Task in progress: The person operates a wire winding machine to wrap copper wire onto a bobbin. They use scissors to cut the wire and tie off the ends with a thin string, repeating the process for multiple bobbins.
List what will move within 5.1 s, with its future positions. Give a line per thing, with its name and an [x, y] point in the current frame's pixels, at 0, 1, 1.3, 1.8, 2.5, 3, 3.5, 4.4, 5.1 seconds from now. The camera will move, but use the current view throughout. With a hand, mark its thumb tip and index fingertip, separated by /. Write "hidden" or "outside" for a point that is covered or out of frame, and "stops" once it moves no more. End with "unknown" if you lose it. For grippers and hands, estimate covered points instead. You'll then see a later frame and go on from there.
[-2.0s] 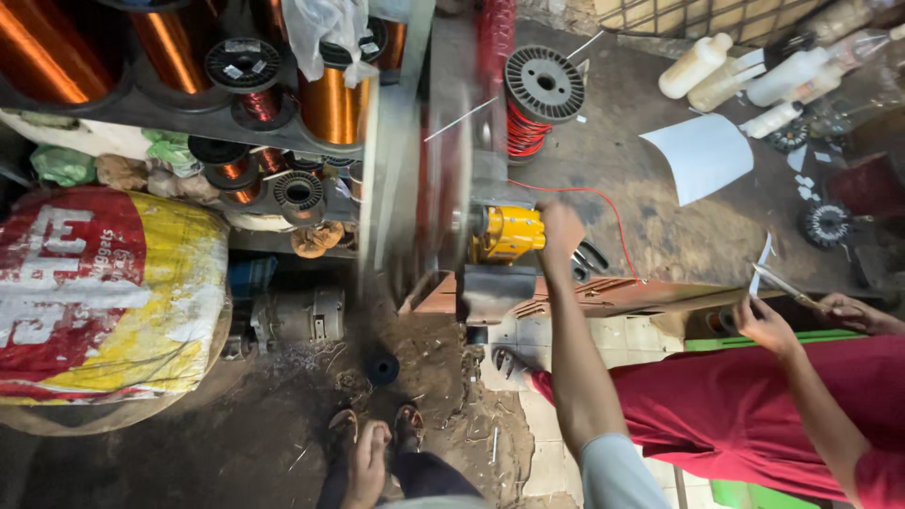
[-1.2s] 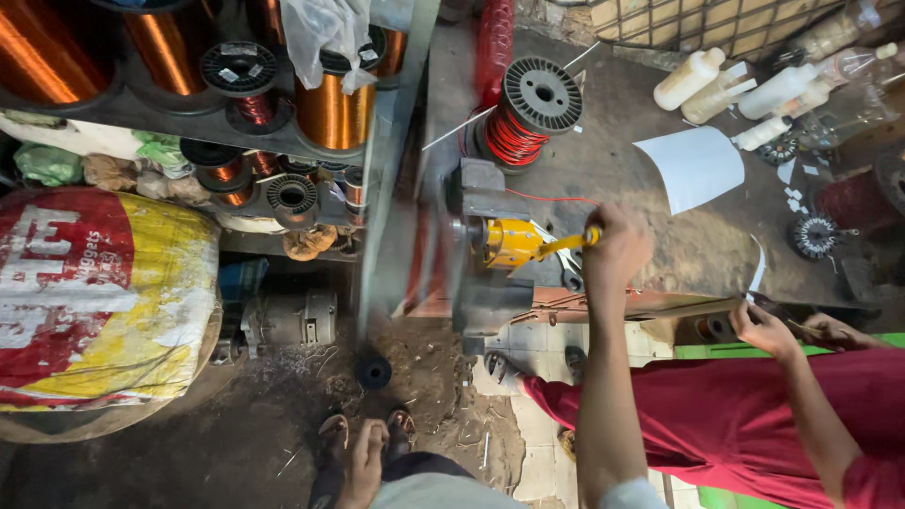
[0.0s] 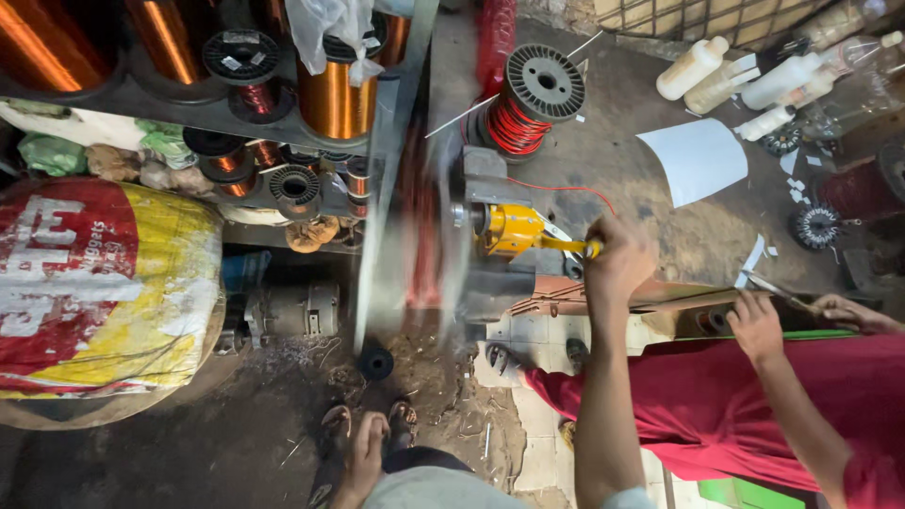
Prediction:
yellow crank handle with wooden grip: [583, 247] [546, 285] [579, 239] [538, 219] [561, 279] [579, 201] [551, 202] [548, 239] [542, 242]
two-bobbin winding arm with copper coil: [428, 219] [426, 207] [424, 201] [427, 193] [428, 218] [428, 197] [432, 229] [436, 191] [428, 197]
left hand: [377, 419]/[384, 426] [371, 437]/[379, 440] [376, 414]/[382, 419] [370, 427]/[378, 434] [370, 411]/[377, 416] [374, 400]/[381, 405] [382, 386]/[388, 393] [394, 350]/[401, 351] [397, 364]/[401, 368]
right hand: [596, 231]/[593, 238] [554, 285]/[554, 287] [593, 227]/[590, 231] [537, 206]/[538, 207] [569, 265]/[569, 271] [589, 189]/[584, 184] [553, 194]/[555, 193] [537, 232]/[542, 228] [546, 263]/[543, 250]

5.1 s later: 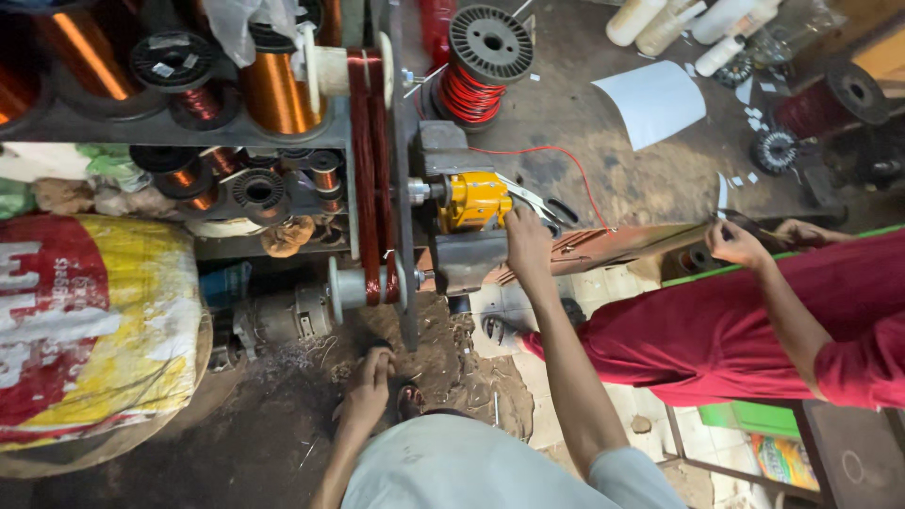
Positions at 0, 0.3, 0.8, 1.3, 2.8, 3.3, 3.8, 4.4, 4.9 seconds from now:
two-bobbin winding arm with copper coil: [386, 184] [389, 185] [389, 185] [371, 185] [372, 243] hidden hidden [383, 211] [389, 196]
thin white string: hidden hidden hidden hidden hidden hidden hidden [440, 77] [489, 119]
left hand: [384, 357]/[389, 359] [388, 390]/[394, 388] [319, 271]/[326, 263] [372, 275]/[371, 271] [373, 313]/[372, 314] unknown
right hand: [514, 233]/[509, 221] [449, 346]/[444, 335] [402, 377]/[394, 369] [539, 296]/[528, 284] [390, 62]/[382, 56] [387, 51]/[387, 49] [382, 40]/[384, 40] [462, 78]/[453, 65] [501, 204]/[485, 188]

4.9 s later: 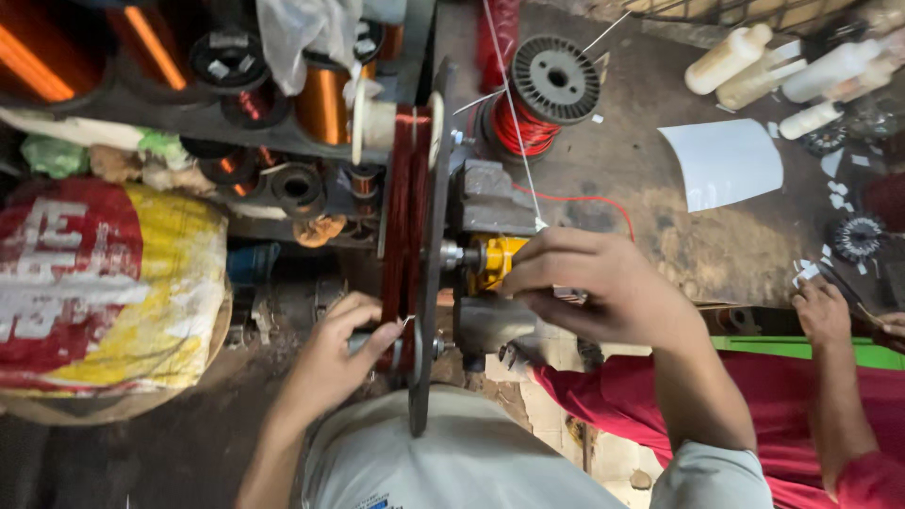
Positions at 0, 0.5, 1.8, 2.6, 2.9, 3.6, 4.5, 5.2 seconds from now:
thin white string: [534, 209] [455, 304] [420, 323] [414, 293] [404, 288] [415, 287] [398, 290] [378, 296]
left hand: [395, 328]/[389, 322] [400, 318]/[386, 278] [388, 340]/[402, 312] [389, 306]/[394, 276] [385, 297]/[389, 280] [403, 311]/[404, 286] [368, 313]/[376, 291] [353, 312]/[360, 295]
right hand: [530, 301]/[515, 285] [469, 312]/[467, 292] [448, 326]/[441, 308] [424, 302]/[419, 282] [420, 299]/[418, 277] [422, 304]/[424, 286] [418, 296]/[420, 279] [421, 304]/[421, 283]

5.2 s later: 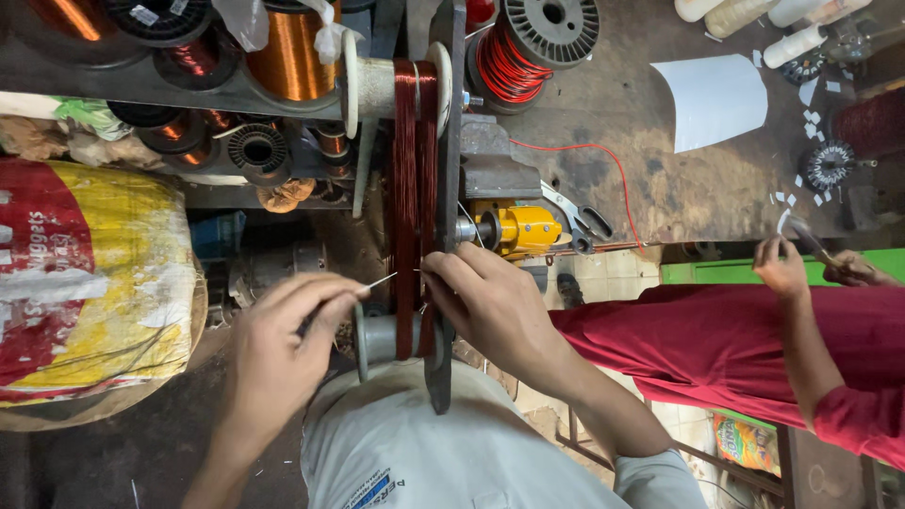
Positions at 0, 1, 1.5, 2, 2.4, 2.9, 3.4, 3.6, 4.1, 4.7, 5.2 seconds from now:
thin white string: [382, 280] [399, 273] [404, 275] [396, 285] [398, 281] [399, 289] [425, 281] [427, 279] [426, 273] [428, 286] [430, 285]
left hand: [355, 300]/[360, 281] [381, 283]/[372, 268] [395, 295]/[393, 278] [379, 307]/[381, 288] [366, 304]/[372, 280] [389, 315]/[393, 289] [403, 285]/[407, 264] [409, 289]/[409, 264] [421, 284]/[407, 266] [421, 295]/[408, 274] [421, 301]/[407, 273]
right hand: [430, 285]/[429, 263] [425, 281]/[417, 260] [440, 291]/[416, 263] [428, 279]/[411, 255] [430, 287]/[418, 275] [424, 304]/[409, 276] [427, 287]/[425, 280] [430, 286]/[427, 281] [433, 280]/[439, 264] [440, 289]/[436, 282] [440, 288]/[437, 283]

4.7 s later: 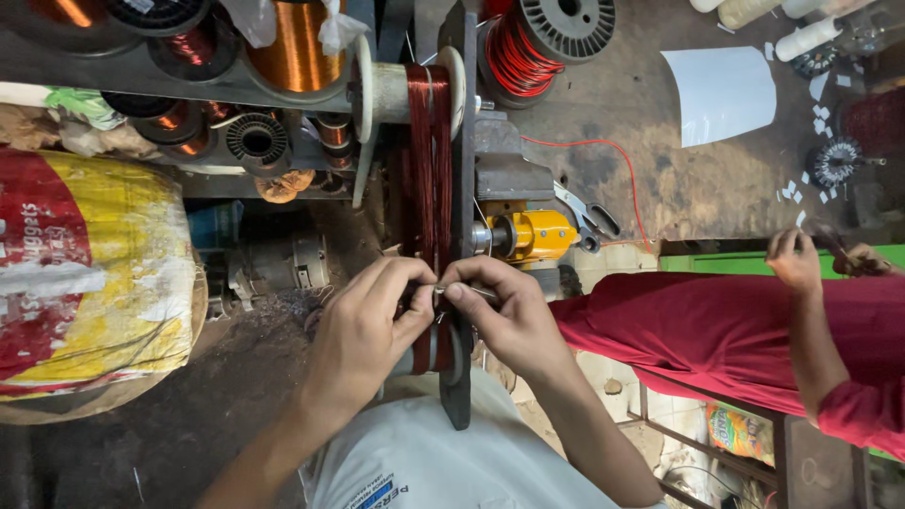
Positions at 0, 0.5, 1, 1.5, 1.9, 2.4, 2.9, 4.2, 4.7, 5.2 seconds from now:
thin white string: [440, 288] [441, 287] [418, 280] [416, 275] [430, 252] [404, 251] [414, 259] hidden hidden hidden
black-handled scissors: [578, 208] [578, 208] [578, 208] [578, 208] [578, 208] [576, 213] [592, 354] [473, 396] [622, 256] [579, 186]
left hand: [433, 298]/[420, 278] [433, 305]/[420, 277] [383, 278]/[384, 268] [381, 270]/[378, 258] [394, 289]/[390, 273] [362, 277]/[352, 268] [367, 284]/[360, 278] [530, 253]/[543, 233] [493, 208]/[512, 173] [383, 253]/[391, 252]
right hand: [451, 291]/[447, 283] [451, 290]/[447, 284] [444, 287]/[439, 281] [453, 292]/[454, 265] [580, 196]/[581, 184] [590, 238]/[590, 218] [584, 410]/[550, 385] [482, 486]/[460, 397] [581, 293]/[614, 264] [565, 215]/[583, 196]

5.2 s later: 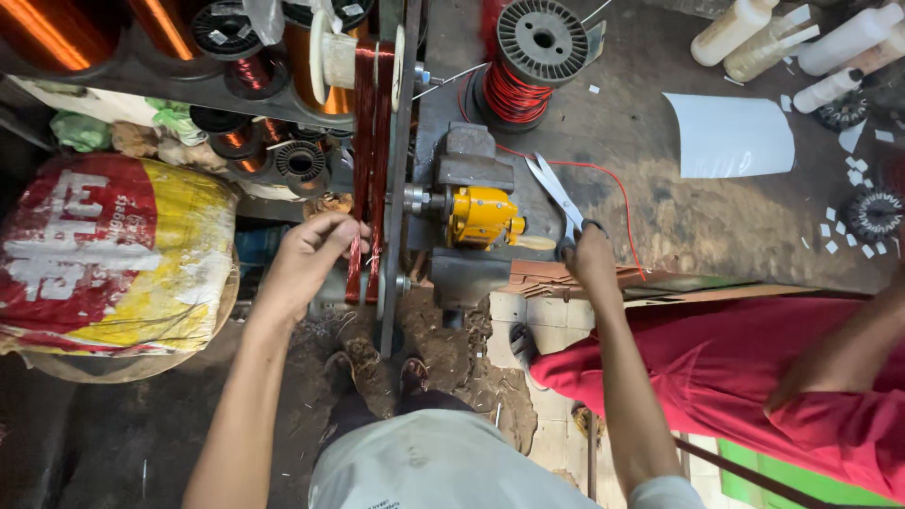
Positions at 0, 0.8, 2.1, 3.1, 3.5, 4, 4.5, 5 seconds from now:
two-bobbin winding arm with copper coil: [380, 177] [392, 177] [394, 188] [384, 172] [377, 185] [407, 212] [401, 233] [388, 200]
black-handled scissors: [573, 215] [551, 217] [551, 217] [562, 218] [553, 199] [553, 199] [553, 199] hidden
left hand: [354, 228]/[365, 233] [364, 261]/[364, 252] [360, 261]/[366, 241] [367, 262]/[360, 258] [358, 267]/[347, 261] [374, 301]/[372, 297] [369, 302]/[369, 298] [345, 281]/[338, 257]
right hand: [565, 247]/[583, 229] [579, 202]/[573, 187] [471, 194]/[452, 177] [581, 229]/[576, 225] [532, 131]/[529, 127] [443, 97]/[437, 85] [557, 194]/[564, 176] [578, 223]/[589, 213]

